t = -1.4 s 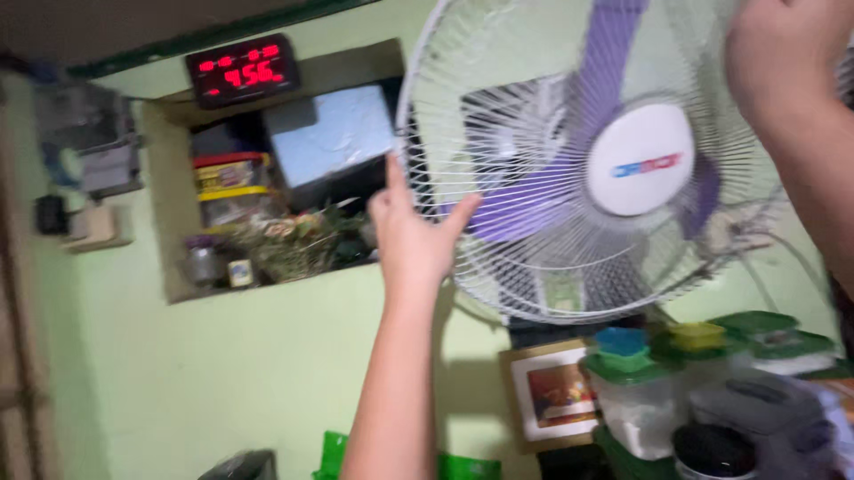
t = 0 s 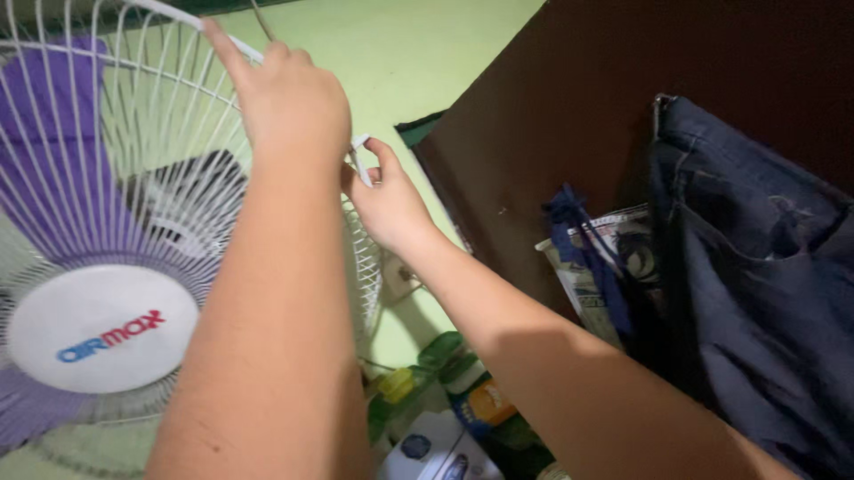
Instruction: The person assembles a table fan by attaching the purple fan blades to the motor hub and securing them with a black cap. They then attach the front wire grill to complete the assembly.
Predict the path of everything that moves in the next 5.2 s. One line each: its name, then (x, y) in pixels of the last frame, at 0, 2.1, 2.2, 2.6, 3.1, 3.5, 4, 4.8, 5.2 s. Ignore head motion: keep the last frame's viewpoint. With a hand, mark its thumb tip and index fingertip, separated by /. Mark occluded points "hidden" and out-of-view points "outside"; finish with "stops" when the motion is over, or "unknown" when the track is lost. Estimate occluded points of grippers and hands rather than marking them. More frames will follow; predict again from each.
white wire-grill fan with purple blades: (113, 300) (97, 301) (97, 307) (78, 311) (61, 317) (104, 328) (159, 321) (132, 350) (131, 337)
right hand: (338, 171)/(367, 142) (350, 174)/(340, 130) (349, 176)/(339, 134) (347, 177)/(334, 135) (344, 176)/(331, 140) (332, 265)/(370, 229) (261, 364)/(314, 347) (206, 446)/(226, 427) (208, 448)/(228, 431)

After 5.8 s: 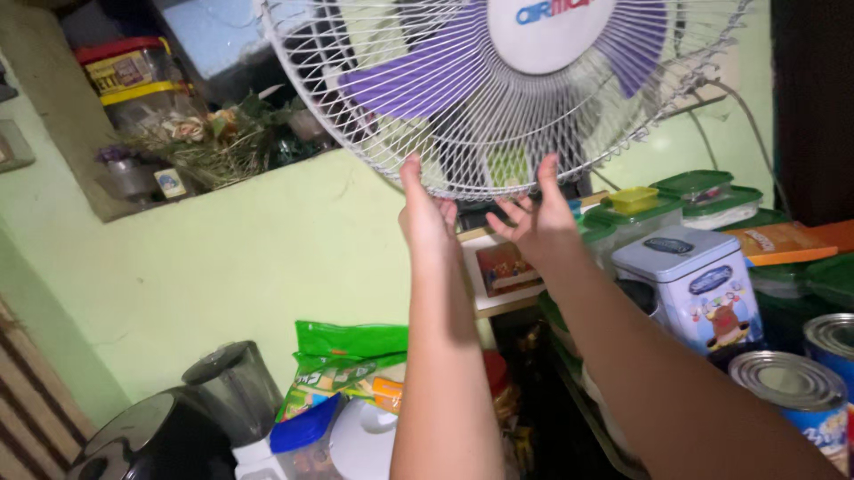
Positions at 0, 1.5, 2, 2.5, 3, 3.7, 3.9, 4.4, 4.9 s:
white wire-grill fan with purple blades: (534, 37) (506, 22) (503, 26) (513, 20) (519, 21) (518, 23) stops
left hand: (415, 157)/(444, 168) (606, 146)/(605, 139) (608, 144)/(611, 133) (607, 149)/(605, 143) (620, 146)/(615, 131) (617, 150)/(612, 137) (609, 155)/(606, 144) stops
right hand: (561, 158)/(535, 168) (660, 113)/(650, 113) (652, 113)/(657, 102) (663, 73)/(686, 74) (656, 76)/(688, 76) (685, 91)/(672, 87) (679, 86)/(662, 95) stops

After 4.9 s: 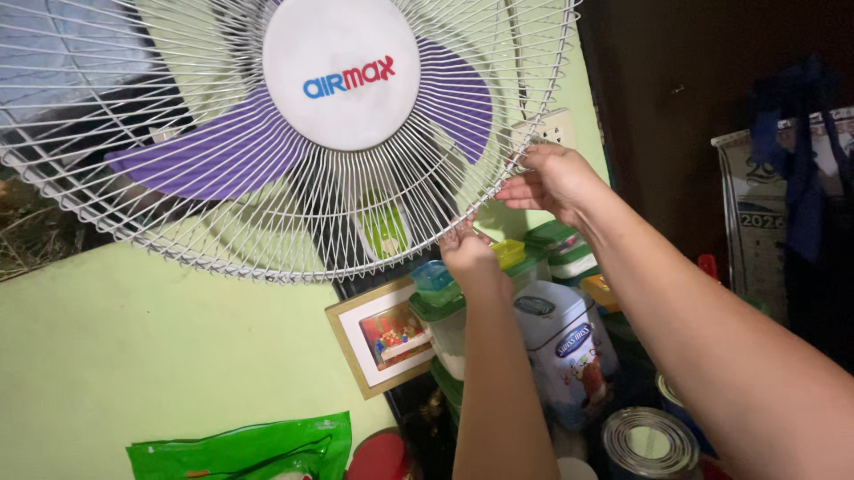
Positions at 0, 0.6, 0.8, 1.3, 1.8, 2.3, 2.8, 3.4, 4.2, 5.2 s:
white wire-grill fan with purple blades: (339, 80) (349, 86) (358, 80) (347, 77) (325, 91) (249, 122) outside stops
left hand: (465, 223)/(463, 210) (186, 288)/(190, 276) (147, 225)/(106, 233) (136, 219)/(85, 230) (133, 230)/outside (120, 300)/outside outside/(62, 428) outside outside outside
right hand: (522, 156)/(508, 157) (623, 38)/(626, 28) (591, 19)/(552, 30) (590, 9)/(571, 20) (555, 33)/(613, 7) (449, 140)/(566, 74) (163, 388)/(200, 287) outside outside outside

